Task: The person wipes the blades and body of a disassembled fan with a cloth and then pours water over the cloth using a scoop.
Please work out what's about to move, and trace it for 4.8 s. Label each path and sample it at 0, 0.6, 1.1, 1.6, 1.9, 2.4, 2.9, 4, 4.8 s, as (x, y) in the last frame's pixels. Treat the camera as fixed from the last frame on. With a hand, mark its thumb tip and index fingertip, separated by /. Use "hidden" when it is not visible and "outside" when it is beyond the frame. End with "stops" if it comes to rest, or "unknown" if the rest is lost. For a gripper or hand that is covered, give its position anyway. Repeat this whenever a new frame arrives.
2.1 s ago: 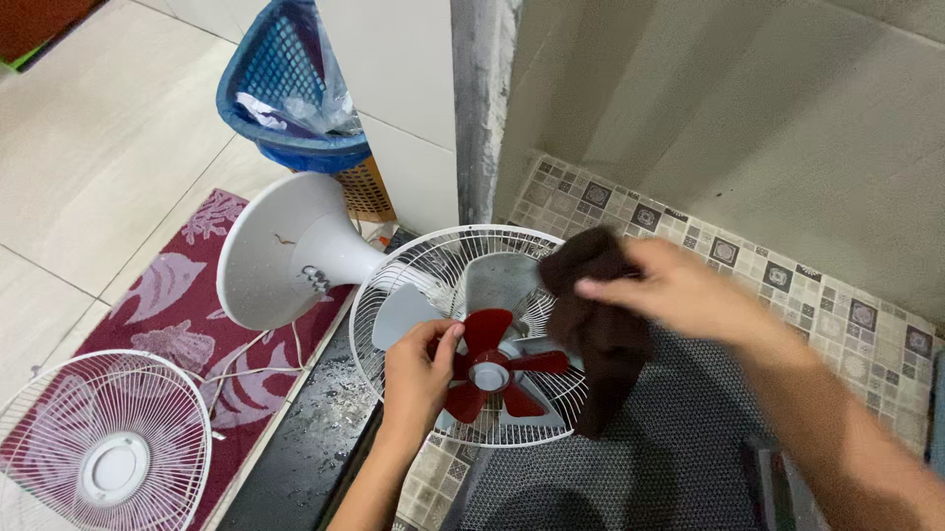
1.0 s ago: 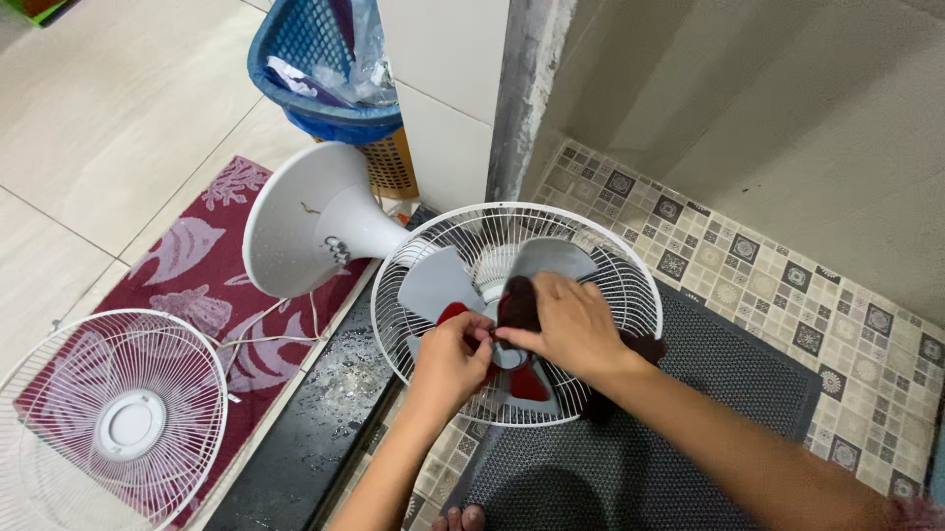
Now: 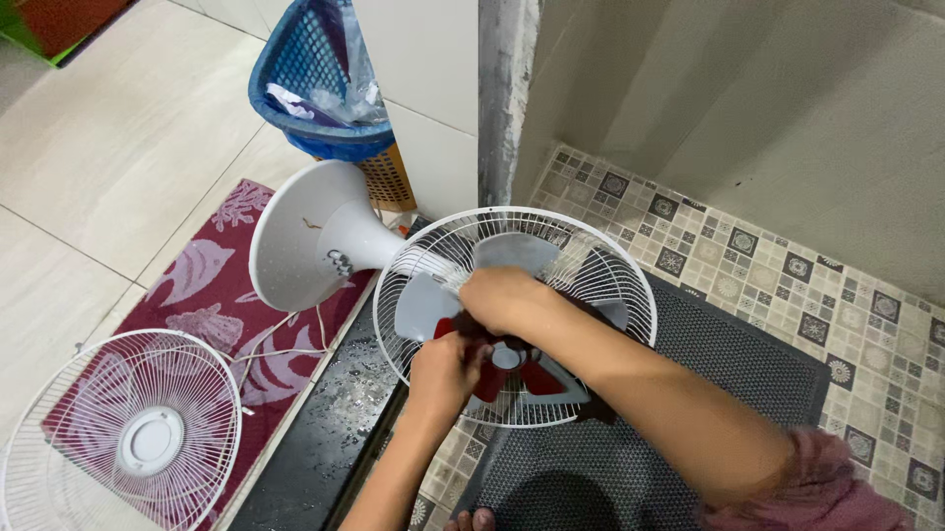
dark brown cloth: (569, 324) (533, 347) (593, 291) (561, 328) (574, 342) (572, 355) (547, 321) (549, 316) (595, 343)
left hand: (488, 348)/(485, 343) (477, 353)/(455, 322) (485, 362)/(467, 332) (490, 328)/(481, 319) (494, 331)/(489, 322) (488, 330)/(480, 329) (491, 329)/(482, 318) (489, 326)/(481, 310) (496, 328)/(492, 312)
right hand: (495, 326)/(485, 314) (490, 324)/(471, 320) (550, 239)/(537, 219) (506, 282)/(499, 247) (505, 301)/(509, 305) (499, 325)/(467, 288) (500, 282)/(497, 288) (519, 258)/(525, 223) (569, 281)/(585, 233)

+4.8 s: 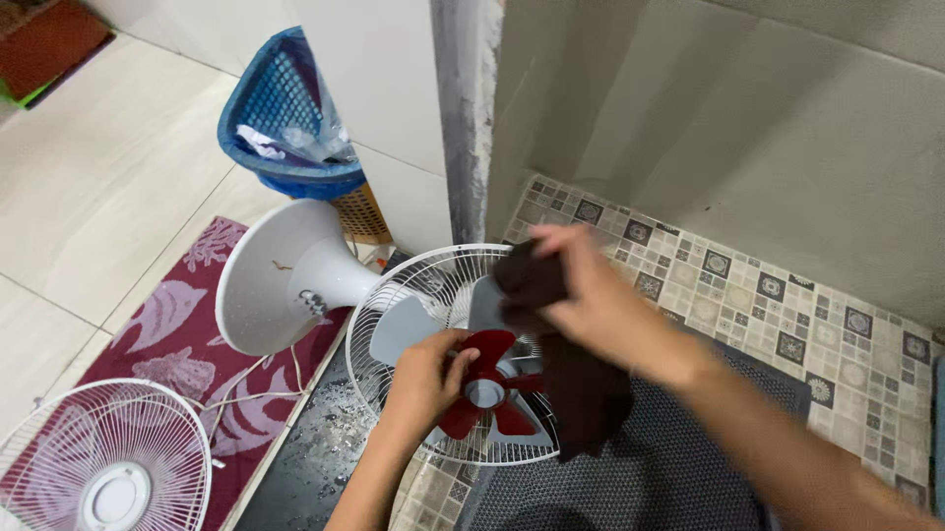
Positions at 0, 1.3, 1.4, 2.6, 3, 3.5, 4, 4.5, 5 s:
dark brown cloth: (569, 361) (582, 401) (580, 400) (601, 405) (565, 386) (567, 406) (570, 419) (569, 419) (578, 403)
red and grey fan blades: (484, 386) (484, 382) (487, 380) (480, 369) (473, 381) (466, 380) (466, 377) (472, 373) (464, 376)
left hand: (475, 353)/(470, 337) (470, 344)/(466, 331) (471, 343)/(466, 330) (513, 358)/(502, 332) (528, 382)/(527, 371) (527, 394)/(533, 386) (525, 401)/(536, 390) (528, 403)/(539, 389) (524, 377)/(527, 367)
right hand: (539, 302)/(550, 255) (578, 367)/(576, 353) (561, 380)/(557, 362) (625, 353)/(645, 366) (554, 335)/(533, 307) (548, 383)/(544, 348) (539, 377)/(539, 356) (534, 392)/(543, 368) (575, 377)/(594, 362)

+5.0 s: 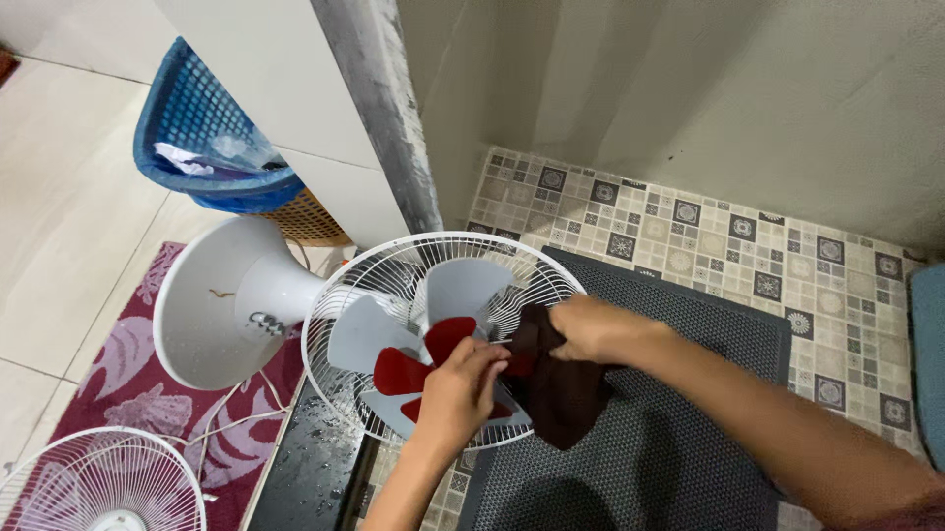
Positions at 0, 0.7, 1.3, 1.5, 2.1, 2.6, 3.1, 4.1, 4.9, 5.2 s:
dark brown cloth: (561, 383) (554, 380) (640, 360) (588, 325) (528, 331) (588, 254) (528, 325) (531, 344) (538, 368) (578, 343)
left hand: (502, 364)/(504, 353) (501, 383)/(507, 373) (435, 339)/(430, 330) (422, 341)/(414, 334) (442, 338)/(431, 332) (499, 391)/(511, 369) (458, 376)/(442, 359) (472, 373)/(473, 363) stops
right hand: (556, 358)/(574, 341) (517, 362)/(516, 346) (653, 341)/(648, 323) (576, 316)/(566, 289) (503, 300)/(515, 277) (550, 265)/(592, 187) (501, 363)/(460, 333) (487, 363)/(500, 340) (501, 366)/(504, 348) (586, 349)/(575, 340)

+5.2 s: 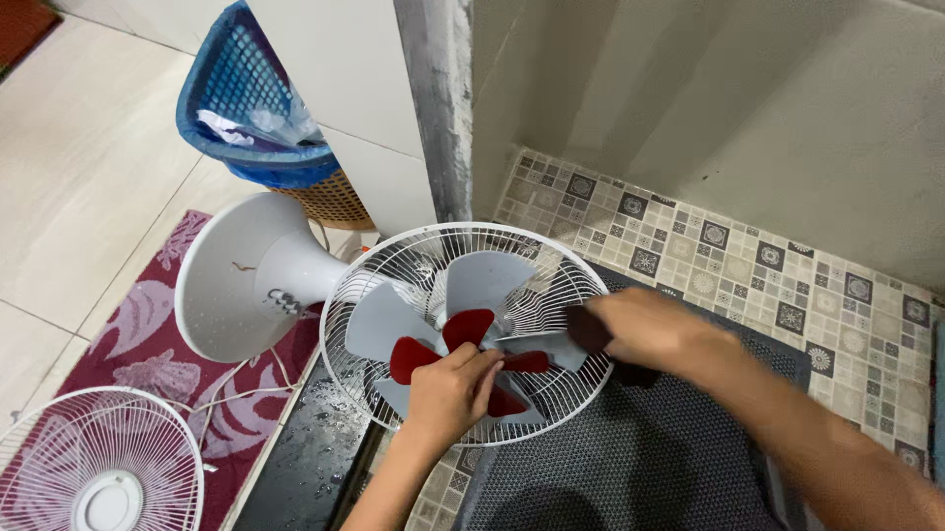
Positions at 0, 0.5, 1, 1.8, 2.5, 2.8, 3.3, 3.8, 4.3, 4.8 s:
dark brown cloth: (602, 339) (564, 349) (561, 358) (638, 358) (562, 345) (633, 353) (504, 361) (540, 401) (566, 421) (484, 327)
left hand: (498, 365)/(497, 354) (482, 355)/(480, 346) (482, 357)/(483, 345) (487, 357)/(488, 346) (490, 367)/(489, 356) (490, 361)/(491, 349) (461, 337)/(459, 327) (483, 347)/(480, 339) (473, 367)/(467, 350) (448, 353)/(455, 333)
right hand: (610, 346)/(598, 336) (555, 321)/(533, 306) (519, 324)/(515, 337) (602, 301)/(618, 336) (496, 336)/(517, 334) (609, 350)/(614, 344) (500, 389)/(487, 336) (500, 372)/(494, 376) (539, 393)/(557, 400) (474, 357)/(459, 321)

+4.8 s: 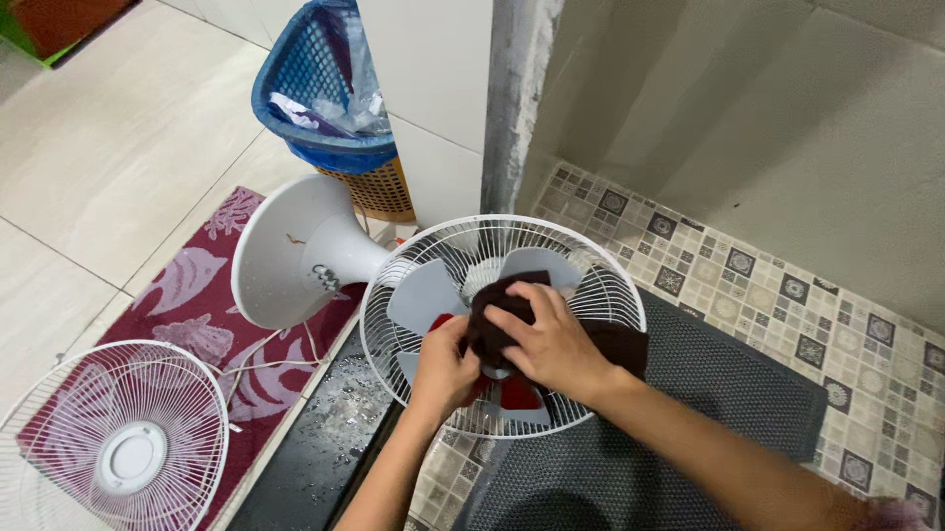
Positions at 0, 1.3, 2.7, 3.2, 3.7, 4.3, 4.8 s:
dark brown cloth: (517, 317) (654, 371) (560, 389) (564, 395) (660, 403) (555, 385) (555, 370)
left hand: (475, 339)/(484, 321) (492, 341)/(498, 328) (501, 381)/(519, 361) (506, 380)/(520, 363) (509, 383)/(528, 359) (436, 312)/(440, 314) (472, 301)/(463, 299)
right hand: (503, 346)/(493, 308) (657, 340)/(661, 331) (526, 340)/(532, 370) (521, 336)/(516, 349) (652, 397)/(646, 392) (488, 367)/(516, 328) (545, 338)/(538, 326)

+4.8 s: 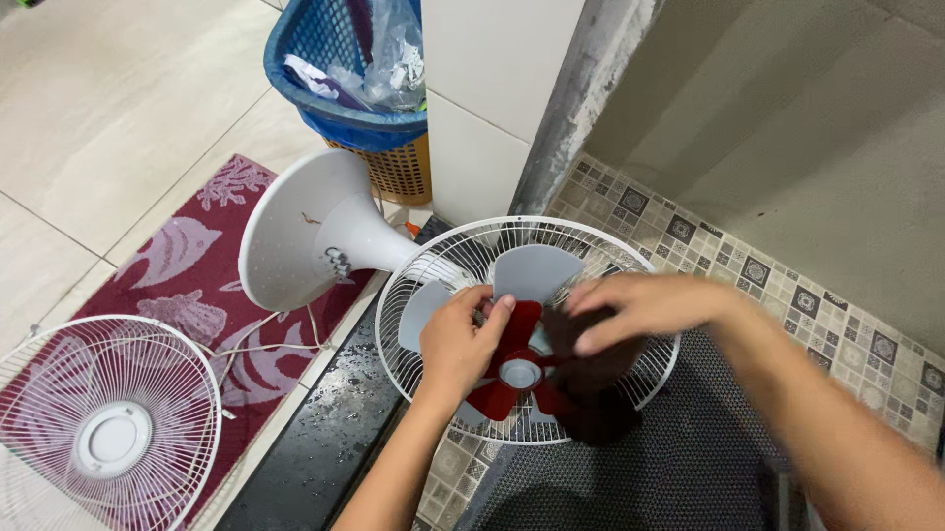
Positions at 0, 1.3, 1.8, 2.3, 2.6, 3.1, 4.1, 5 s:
dark brown cloth: (594, 376) (573, 390) (579, 388) (625, 410) (578, 417) (586, 429) (667, 404) (535, 388)
red and grey fan blades: (518, 367) (505, 357) (498, 355) (493, 365) (488, 372) (491, 370) (501, 362) (498, 359)
left hand: (510, 301)/(497, 298) (530, 309)/(516, 306) (514, 303)/(502, 298) (562, 385)/(552, 361) (548, 377)/(547, 365) (546, 379)/(545, 368) (445, 356)/(433, 348) (453, 338)/(453, 335)
right hand: (588, 344)/(573, 329) (552, 360)/(565, 338) (572, 356)/(567, 331) (645, 368)/(628, 366) (605, 377)/(569, 359) (566, 357)/(552, 381) (661, 355)/(621, 332) (529, 391)/(541, 351)

